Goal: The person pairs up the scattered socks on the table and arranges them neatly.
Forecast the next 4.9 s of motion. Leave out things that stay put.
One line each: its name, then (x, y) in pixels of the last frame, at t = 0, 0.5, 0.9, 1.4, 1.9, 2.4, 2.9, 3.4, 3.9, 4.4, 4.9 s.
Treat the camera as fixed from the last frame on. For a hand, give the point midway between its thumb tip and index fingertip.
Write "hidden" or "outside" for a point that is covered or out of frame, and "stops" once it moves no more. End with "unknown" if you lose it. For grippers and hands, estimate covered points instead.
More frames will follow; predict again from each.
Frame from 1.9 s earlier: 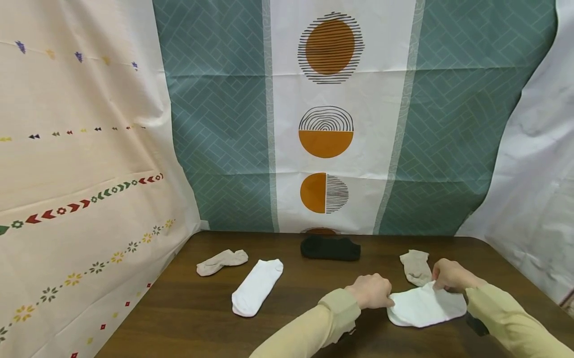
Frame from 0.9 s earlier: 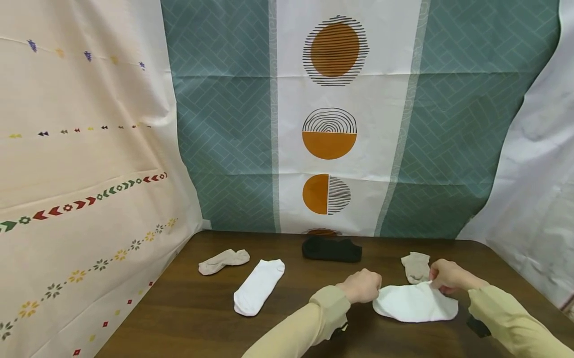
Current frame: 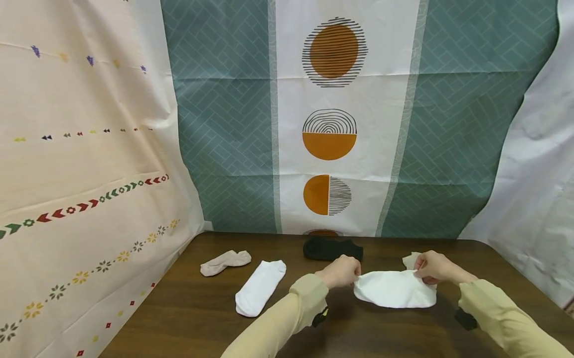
white ankle sock: (396, 289) (380, 284) (369, 281) (352, 276) (341, 273) (337, 272) (335, 274) (335, 278) (337, 280) stops
left hand: (355, 279) (343, 274) (334, 271) (320, 266) (311, 265) (307, 265) (304, 266) (304, 275) (304, 278) (307, 275) (305, 269)
right hand: (415, 275) (401, 272) (392, 270) (378, 267) (368, 267) (362, 266) (359, 267) (358, 272) (358, 275) (361, 273) (357, 262)

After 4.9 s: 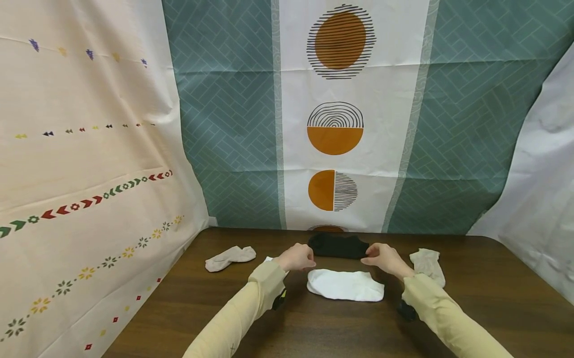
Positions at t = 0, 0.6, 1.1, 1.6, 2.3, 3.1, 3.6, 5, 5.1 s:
white ankle sock: (268, 260) (268, 260) (268, 260) (268, 260) (268, 260) (268, 283) (266, 283) (268, 290) (268, 291)
left hand: (310, 266) (299, 260) (287, 261) (270, 264) (250, 271) (245, 289) (242, 291) (234, 295) (234, 295)
right hand: (363, 259) (360, 257) (353, 254) (336, 247) (305, 250) (282, 260) (278, 265) (289, 271) (289, 275)

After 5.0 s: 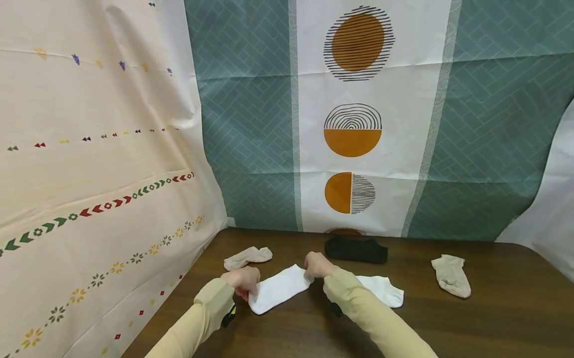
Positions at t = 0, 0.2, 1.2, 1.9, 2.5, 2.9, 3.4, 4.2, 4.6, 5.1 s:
white ankle sock: (281, 288) (281, 289) (284, 280) (295, 276) (303, 272) (306, 270) (313, 266) (331, 268) (337, 268) (346, 271)
left hand: (251, 294) (251, 294) (253, 273) (266, 264) (276, 257) (279, 254) (285, 250) (303, 251) (308, 253) (315, 255)
right hand: (304, 273) (305, 276) (304, 269) (313, 266) (321, 263) (324, 262) (333, 259) (352, 260) (358, 262) (370, 266)

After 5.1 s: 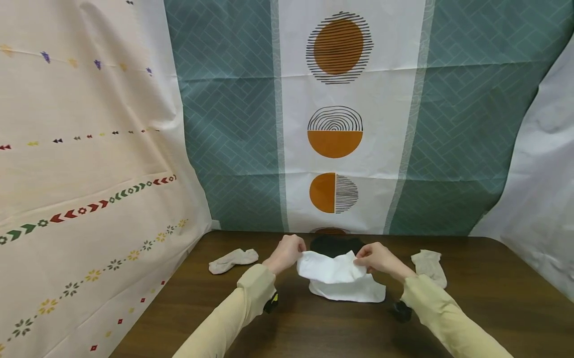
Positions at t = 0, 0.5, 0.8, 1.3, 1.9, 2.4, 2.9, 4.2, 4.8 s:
white ankle sock: (331, 268) (340, 271) (344, 273) (347, 279) (348, 283) (348, 284) (347, 285) (348, 283) (345, 275)
left hand: (301, 254) (307, 257) (309, 259) (313, 265) (315, 268) (315, 269) (315, 271) (326, 294) (324, 290)
right hand: (353, 263) (364, 269) (370, 273) (374, 278) (375, 282) (375, 283) (375, 277) (361, 291) (359, 283)

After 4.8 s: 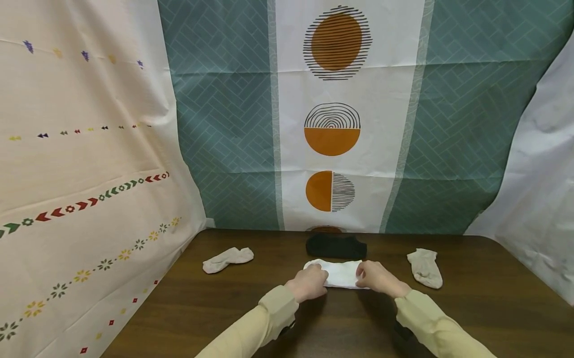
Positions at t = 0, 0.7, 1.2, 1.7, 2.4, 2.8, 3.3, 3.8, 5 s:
beige sock: (424, 268) (424, 268) (424, 268) (424, 268) (424, 268) (424, 268) (424, 270) (424, 271) (424, 282)
left hand: (320, 290) (319, 284) (324, 285) (354, 290) (391, 294) (406, 296) (419, 299) (419, 301) (408, 293)
right hand: (355, 282) (353, 277) (363, 269) (397, 256) (417, 253) (423, 253) unknown

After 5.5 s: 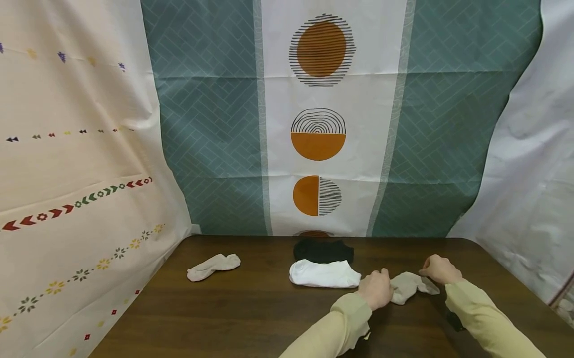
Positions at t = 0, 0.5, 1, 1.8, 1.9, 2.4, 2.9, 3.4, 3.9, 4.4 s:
beige sock: (412, 285) (410, 286) (410, 289) (404, 288) (403, 286) (390, 282) (379, 283) (369, 285) (357, 290) (345, 295)
left hand: (386, 285) (387, 291) (385, 290) (378, 285) (376, 284) (362, 276) (352, 275) (341, 278) (329, 283) (317, 288)

